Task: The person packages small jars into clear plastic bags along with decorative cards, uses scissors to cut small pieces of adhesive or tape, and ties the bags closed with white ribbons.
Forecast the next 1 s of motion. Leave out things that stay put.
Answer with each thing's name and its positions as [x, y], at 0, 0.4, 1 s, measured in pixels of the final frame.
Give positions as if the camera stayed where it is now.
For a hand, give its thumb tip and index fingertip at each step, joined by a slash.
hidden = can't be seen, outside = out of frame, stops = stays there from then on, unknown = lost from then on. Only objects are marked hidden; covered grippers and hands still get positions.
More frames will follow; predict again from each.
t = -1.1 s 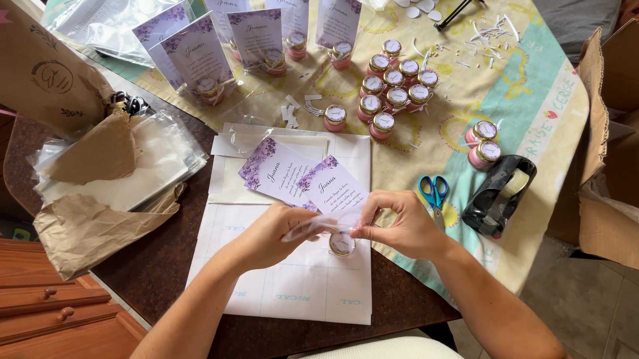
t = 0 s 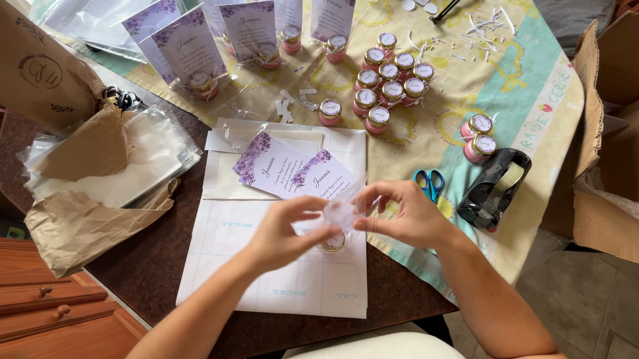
small clear plastic bag: [339, 214] [330, 206] [334, 237]
small pink jar with gold labeled lid: [332, 240] [332, 240] [346, 234]
left hand: [341, 233]/[336, 211] [318, 260]/[314, 220] [319, 248]/[325, 232]
right hand: [353, 224]/[358, 213] [359, 214]/[362, 207] [364, 210]/[364, 208]

